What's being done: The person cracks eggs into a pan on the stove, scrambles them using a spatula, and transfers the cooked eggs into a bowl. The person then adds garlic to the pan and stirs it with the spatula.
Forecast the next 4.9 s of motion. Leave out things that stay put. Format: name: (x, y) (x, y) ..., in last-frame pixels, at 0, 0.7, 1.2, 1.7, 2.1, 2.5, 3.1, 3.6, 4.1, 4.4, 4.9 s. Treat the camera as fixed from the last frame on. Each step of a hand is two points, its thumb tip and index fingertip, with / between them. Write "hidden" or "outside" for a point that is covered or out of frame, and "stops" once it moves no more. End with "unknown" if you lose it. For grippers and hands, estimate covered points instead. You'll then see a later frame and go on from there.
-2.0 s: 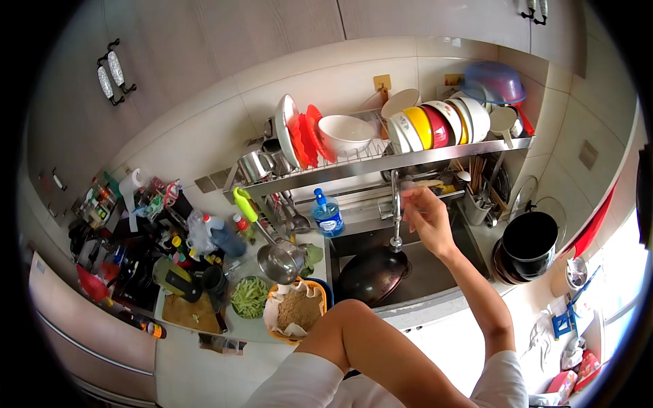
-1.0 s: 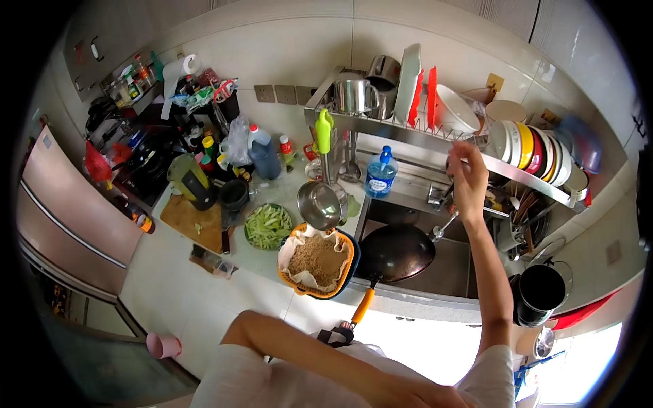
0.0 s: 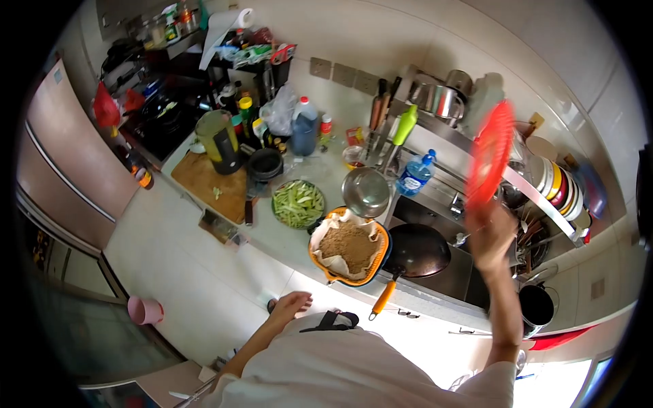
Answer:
red plastic plate: (490, 155) (187, 210) (158, 191) (193, 187) (433, 178) (519, 111) (496, 120) stops
small white bowl: (533, 171) (533, 171) (533, 171) (533, 171) (533, 171) (533, 171) (537, 171) (541, 170) (543, 171) (540, 167) (540, 125)
left hand: (303, 296)/(310, 295) (173, 232)/(178, 224) (145, 206)/(150, 201) (162, 199)/(173, 206) (213, 233)/(220, 235) (293, 254)/(299, 253) (309, 263)/(311, 264) (322, 268)/(324, 265) (312, 270)/(313, 266) (309, 270)/(310, 266) (302, 271)/(304, 267)
right hand: (474, 209)/(477, 203) (210, 229)/(198, 222) (162, 193)/(153, 184) (192, 197)/(191, 187) (448, 188)/(467, 195) (529, 113)/(535, 116) (548, 147)/(552, 141) (541, 165)/(543, 159) (538, 156)/(539, 151) (534, 155)/(537, 153) (543, 106)/(544, 105)

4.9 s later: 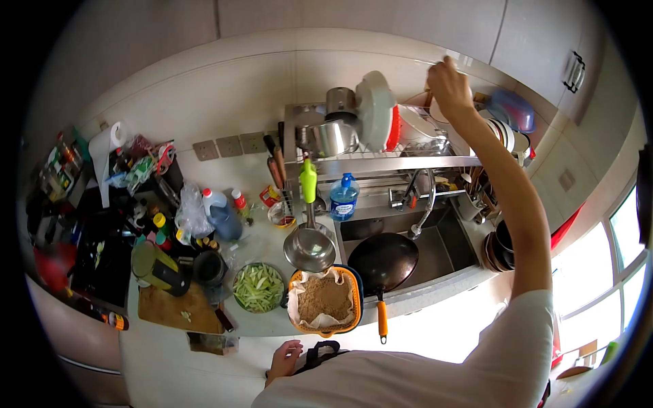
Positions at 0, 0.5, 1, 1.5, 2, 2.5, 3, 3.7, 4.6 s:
small white bowl: (441, 102) (224, 360) (150, 381) (99, 350) (87, 315) (80, 311) stops
metal spatula with dark handle: (91, 270) (91, 270) (91, 270) (91, 270) (82, 263) (78, 263) (79, 259) (87, 255) (78, 247)
left hand: (300, 348)/(300, 343) (213, 375)/(218, 353) (144, 391)/(143, 384) (93, 354)/(94, 350) (80, 320)/(82, 315) (72, 312)/(76, 309) stops
right hand: (437, 82)/(437, 81) (212, 350)/(190, 341) (119, 359)/(115, 354) (84, 279)/(89, 281) (83, 269)/(83, 263) (78, 271)/(78, 265) (79, 266)/(81, 262) (84, 250)/(87, 252) (77, 247)/(77, 244)

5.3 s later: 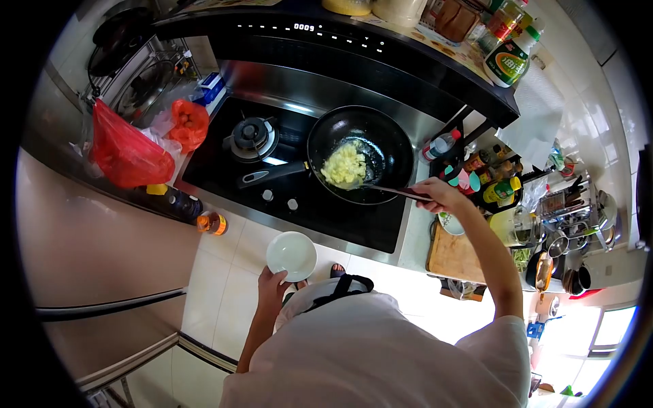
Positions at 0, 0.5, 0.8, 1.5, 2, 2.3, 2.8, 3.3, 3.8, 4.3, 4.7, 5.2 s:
small white bowl: (291, 256) (290, 254) (296, 252) (304, 254) (307, 257) (296, 234) (287, 177) (341, 148) (352, 148) (349, 147) (343, 149) (294, 185)
metal spatula with dark handle: (386, 189) (401, 181) (380, 149) (409, 156) (380, 162) (372, 161) (377, 168) (400, 167) (399, 177) (414, 170) (427, 160) (381, 152)
scrambled eggs: (344, 165) (344, 147) (338, 143) (337, 157) (334, 148) (335, 146) (341, 144) (364, 128) (352, 151) (347, 151) (338, 156) (292, 192)
left hand: (284, 273)/(282, 260) (284, 271)/(281, 259) (287, 268)/(285, 256) (299, 271)/(295, 260) (303, 273)/(298, 265) (288, 251)/(284, 240) (283, 192)/(269, 178) (344, 157)/(325, 149) (354, 159)/(334, 150) (351, 160)/(334, 151) (336, 162)/(334, 155) (291, 201)/(284, 189)
right hand: (415, 186)/(411, 195) (429, 183)/(425, 192) (404, 158)/(403, 162) (436, 157)/(432, 159) (400, 173)/(394, 171) (393, 175)/(388, 172) (401, 191)/(395, 185) (425, 212)/(423, 200) (427, 229)/(427, 208) (451, 229)/(438, 204) (454, 196)/(455, 182) (414, 162)/(412, 159)

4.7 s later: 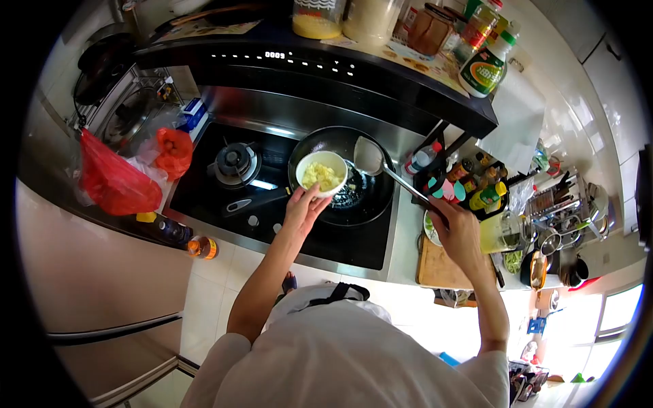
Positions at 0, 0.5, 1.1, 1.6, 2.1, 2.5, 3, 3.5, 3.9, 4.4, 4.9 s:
small white bowl: (321, 173) (276, 213) (268, 236) (272, 240) (270, 244) (270, 250) (270, 247) (281, 235) (301, 192) (324, 183) (324, 184)
metal spatula with dark handle: (402, 183) (360, 174) (369, 173) (362, 181) (374, 181) (359, 176) (353, 180) (351, 180) (379, 195) (390, 204) (394, 200)
scrambled eggs: (320, 177) (276, 216) (269, 239) (273, 244) (271, 248) (270, 253) (271, 250) (281, 239) (300, 195) (324, 181) (323, 185)
left hand: (315, 187)/(313, 180) (273, 228)/(267, 217) (267, 254)/(260, 242) (270, 256)/(265, 247) (269, 260)/(263, 252) (268, 267)/(260, 257) (269, 264)/(261, 255) (280, 252)/(271, 242) (301, 206)/(288, 198) (324, 195)/(312, 189) (321, 196)/(315, 187)
right hand: (433, 215)/(433, 200) (393, 181)/(391, 178) (399, 171)/(398, 173) (392, 180)/(385, 185) (403, 177)/(399, 180) (387, 173)/(382, 175) (377, 193)/(373, 188) (379, 198)/(374, 192) (416, 228)/(412, 215) (427, 251)/(423, 235) (448, 258)/(431, 241)

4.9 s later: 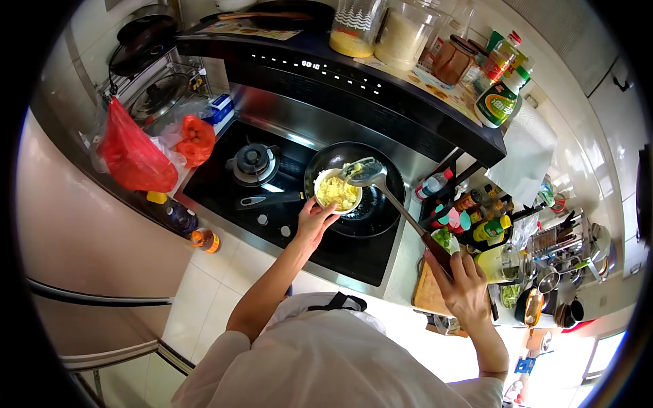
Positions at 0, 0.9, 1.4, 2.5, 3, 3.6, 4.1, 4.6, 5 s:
small white bowl: (338, 192) (337, 193) (278, 219) (281, 244) (291, 240) (302, 233) (306, 233) (307, 234) (309, 238)
metal spatula with dark handle: (402, 211) (419, 197) (383, 180) (371, 178) (363, 172) (332, 198) (346, 204) (352, 208) (366, 197)
scrambled eggs: (337, 193) (338, 194) (279, 221) (282, 245) (291, 241) (302, 234) (305, 233) (307, 234) (309, 238)
left hand: (333, 203)/(328, 194) (331, 209)/(328, 195) (271, 232)/(268, 220) (273, 253)/(273, 245) (282, 248)/(281, 241) (295, 240)/(291, 233) (300, 239)/(295, 232) (301, 240)/(296, 233) (303, 244)/(300, 237)
right hand: (446, 271)/(431, 253) (448, 245)/(446, 229) (399, 196)/(399, 188) (392, 172)/(393, 170) (380, 166)/(379, 162) (356, 192)/(352, 188) (382, 203)/(374, 197) (401, 215)/(388, 204) (397, 199)/(388, 191)

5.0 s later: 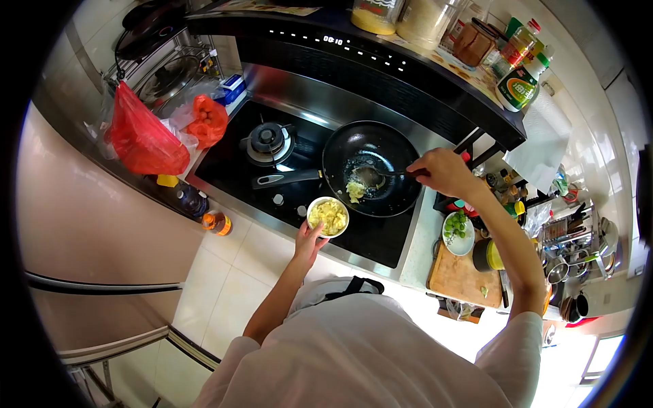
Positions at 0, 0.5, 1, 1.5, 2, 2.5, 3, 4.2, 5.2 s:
small white bowl: (328, 217) (327, 223) (332, 226) (337, 227) (333, 227) (276, 219) (243, 198) (248, 184) (248, 184)
metal spatula with dark handle: (390, 174) (355, 183) (366, 196) (380, 187) (398, 181) (396, 201) (386, 180) (393, 178) (295, 176)
scrambled eggs: (328, 217) (327, 223) (333, 225) (339, 226) (333, 227) (276, 220) (244, 198) (246, 184) (246, 184)
left hand: (322, 223)/(317, 216) (321, 229)/(317, 222) (327, 232)/(323, 224) (332, 233)/(328, 225) (326, 234)/(324, 225) (269, 230)/(270, 226) (237, 205)/(241, 206) (252, 254)/(253, 259) (250, 300)/(252, 300)
right hand: (421, 178)/(413, 169) (369, 185)/(369, 185) (388, 191)/(382, 186) (414, 179)/(406, 172) (447, 180)/(438, 171) (428, 224)/(416, 209) (413, 216)/(403, 198) (406, 202)/(407, 199) (335, 211)/(333, 192)

